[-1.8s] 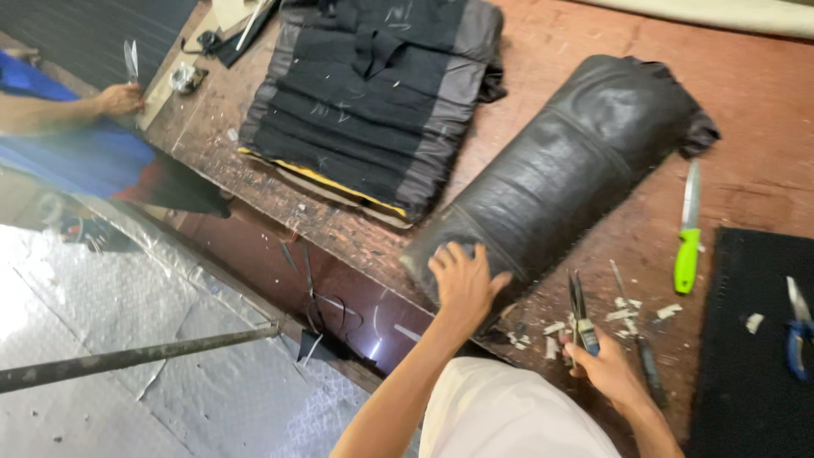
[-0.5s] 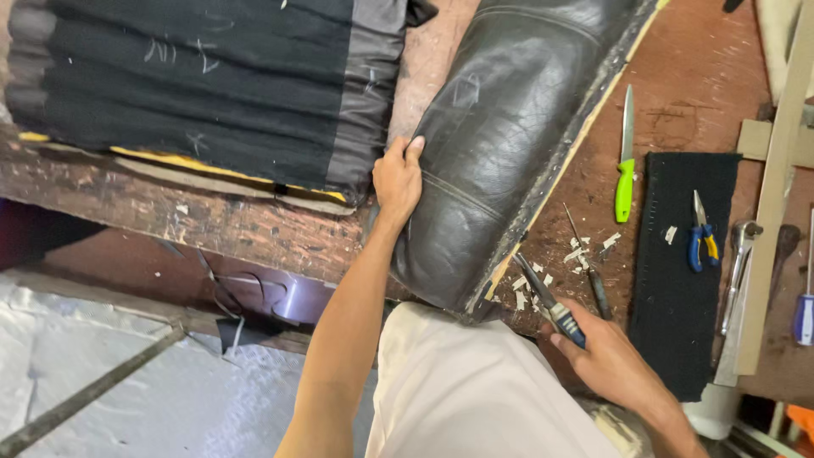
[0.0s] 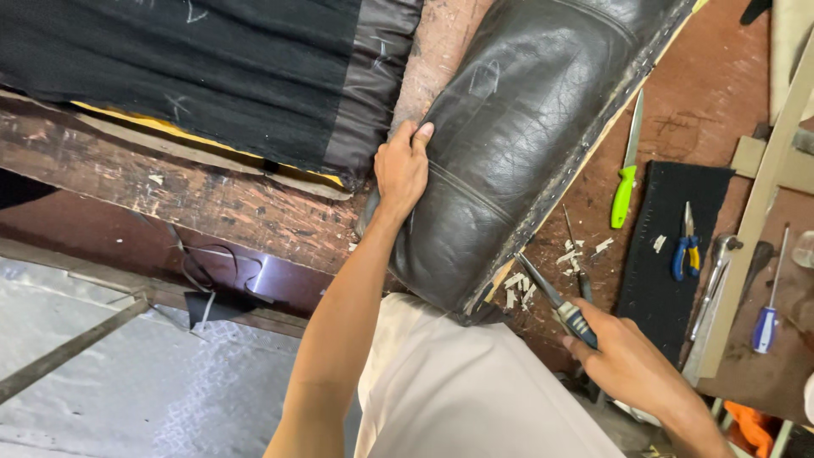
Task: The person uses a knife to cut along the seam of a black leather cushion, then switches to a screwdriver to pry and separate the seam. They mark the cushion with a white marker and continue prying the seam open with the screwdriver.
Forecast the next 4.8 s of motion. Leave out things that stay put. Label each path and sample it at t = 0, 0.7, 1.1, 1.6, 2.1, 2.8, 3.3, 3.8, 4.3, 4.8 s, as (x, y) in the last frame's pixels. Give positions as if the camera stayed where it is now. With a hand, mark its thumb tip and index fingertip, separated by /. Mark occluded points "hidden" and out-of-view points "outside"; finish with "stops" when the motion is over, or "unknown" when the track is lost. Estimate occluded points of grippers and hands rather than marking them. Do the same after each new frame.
long black leather cushion: (534, 114) (531, 121) (535, 120) (536, 115) (520, 103) (535, 110) (530, 100) (528, 97) stops
long-nose pliers with blue-grey handles: (567, 310) (581, 311) (580, 297) (577, 311) (566, 247) (586, 294) (563, 283) (530, 273) (546, 266) (534, 281)
right hand: (561, 337)/(566, 314) (586, 340)/(595, 324) (605, 328)/(608, 311) (586, 336)/(586, 319) (530, 245)/(543, 232) (581, 318)/(593, 290) (554, 301)/(566, 280) (511, 272)/(526, 254) (549, 262)/(550, 245) (524, 303)/(512, 285)

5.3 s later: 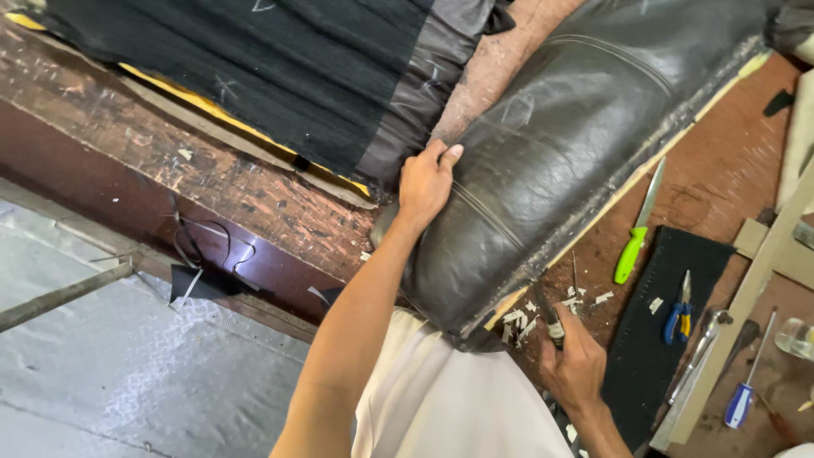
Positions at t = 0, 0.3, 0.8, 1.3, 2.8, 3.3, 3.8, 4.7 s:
long black leather cushion: (566, 145) (564, 144) (554, 145) (560, 145) (499, 173) (507, 138) (516, 103) (547, 142)
long-nose pliers with blue-grey handles: (552, 322) (540, 314) (556, 335) (574, 336) (539, 326) hidden hidden (543, 276)
left hand: (458, 147)/(446, 154) (455, 147)/(444, 156) (451, 147)/(439, 156) (455, 148)/(441, 154) (430, 146)/(436, 140) unknown
right hand: (547, 334)/(556, 306) (518, 320)/(521, 308) (545, 335)/(559, 314) (564, 355)/(583, 331) (558, 297)/(560, 282) unknown

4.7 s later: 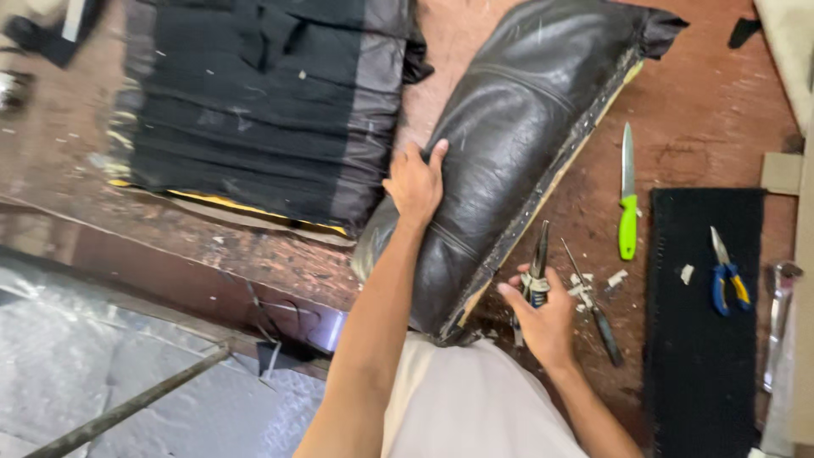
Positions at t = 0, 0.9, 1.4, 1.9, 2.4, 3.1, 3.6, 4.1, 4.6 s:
long-nose pliers with blue-grey handles: (535, 280) (503, 288) (581, 292) (551, 314) (559, 303) (540, 280) (559, 299) (522, 273) (550, 292)
left hand: (444, 145)/(418, 153) (445, 146)/(420, 156) (446, 147)/(420, 159) (449, 148)/(423, 159) (451, 149)/(426, 160) (423, 141)/(416, 158) (439, 144)/(427, 155) (428, 140)/(420, 157) (428, 139)/(421, 158)
right hand: (504, 286)/(517, 270) (495, 280)/(496, 262) (561, 300)/(561, 280) (540, 335)/(547, 323) (548, 324)/(555, 312) (518, 288)/(521, 273) (543, 323)/(541, 307) (510, 282)/(517, 277) (530, 309)/(532, 292)

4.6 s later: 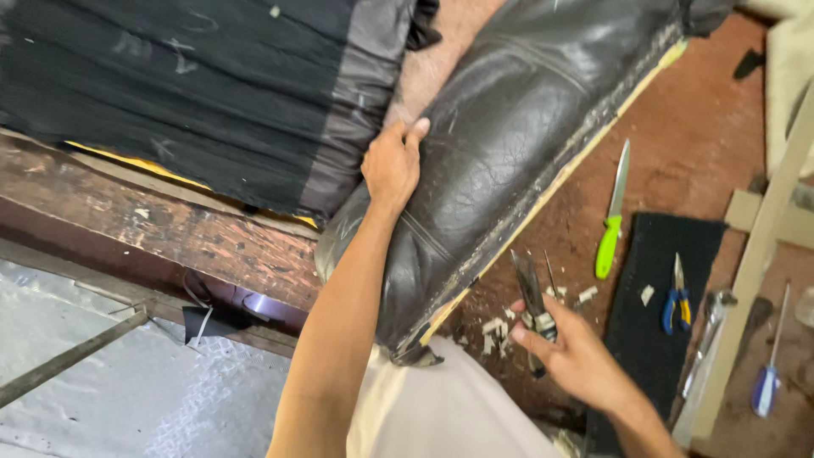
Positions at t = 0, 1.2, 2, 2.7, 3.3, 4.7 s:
long black leather cushion: (502, 153) (490, 138) (497, 152) (501, 152) (486, 136) (510, 152)
long-nose pliers with blue-grey handles: (535, 313) (503, 258) (565, 305) (573, 292) (519, 253) (586, 275)
right hand: (514, 329)/(515, 308) (476, 257)/(479, 249) (561, 344)/(558, 280) (573, 327)/(560, 282) (509, 254)/(517, 229) (571, 292)/(581, 263)

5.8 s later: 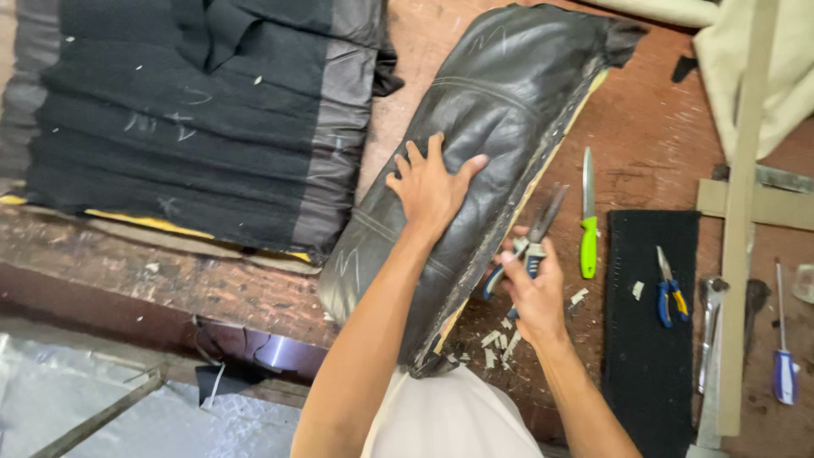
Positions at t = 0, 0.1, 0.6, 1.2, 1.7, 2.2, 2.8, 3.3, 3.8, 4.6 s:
long black leather cushion: (460, 178) (462, 178) (460, 186) (460, 188) (452, 152) (465, 177) (465, 175) (468, 173) (452, 162) (452, 165)
long-nose pliers with blue-grey handles: (527, 248) (522, 256) (527, 283) (512, 279) (504, 241) (544, 264) (560, 262) (546, 255) (537, 245) (523, 247)
left hand: (481, 160)/(436, 138) (480, 164)/(452, 151) (486, 187)/(472, 176) (483, 186)/(468, 180) (427, 123)/(412, 123) (456, 145)/(441, 146) (467, 151)/(452, 156) (456, 144)/(443, 148) (441, 130)/(424, 135) (439, 130)/(424, 135)
right hand: (504, 256)/(516, 233) (502, 269)/(509, 243) (520, 303)/(528, 287) (507, 294)/(511, 277) (486, 234)/(495, 225) (532, 283)/(534, 255) (567, 284)/(556, 247) (530, 266)/(537, 260) (520, 261)/(525, 239) (504, 262)/(503, 240)

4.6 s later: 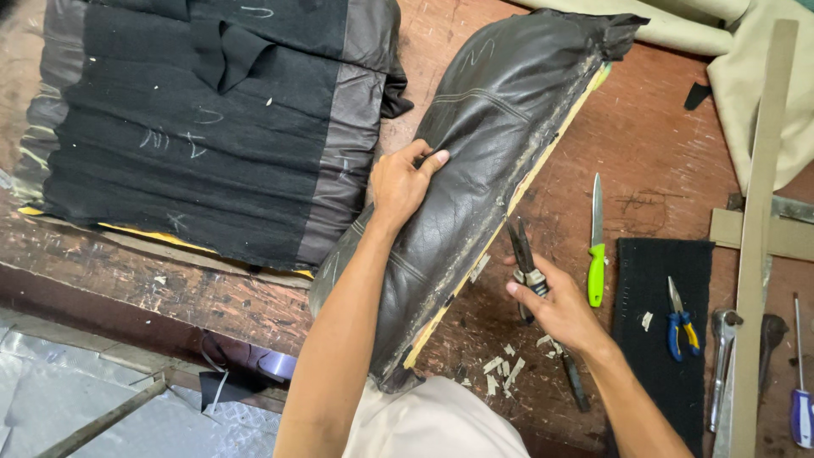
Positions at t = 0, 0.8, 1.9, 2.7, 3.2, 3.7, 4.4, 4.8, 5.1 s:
long black leather cushion: (458, 188) (454, 194) (456, 190) (469, 266) (480, 262) (482, 263) (478, 260) (479, 255) (468, 225)
long-nose pliers with blue-grey handles: (528, 274) (506, 254) (481, 292) (502, 354) (512, 348) (511, 372) (515, 369) (518, 357) (499, 312)
left hand: (446, 155)/(431, 158) (447, 156)/(432, 156) (443, 148)/(426, 153) (465, 242)/(452, 236) (490, 248)/(472, 241) (488, 248)/(469, 246) (492, 258)/(474, 250) (487, 248)/(466, 246) (459, 192)/(445, 193)
right hand: (508, 289)/(508, 265) (493, 248)/(497, 240) (472, 291)/(478, 267) (490, 368)/(498, 322) (500, 368)/(504, 328) (512, 410)/(505, 361) (512, 400)/(503, 362) (508, 372)/(515, 348) (483, 313)/(493, 295)

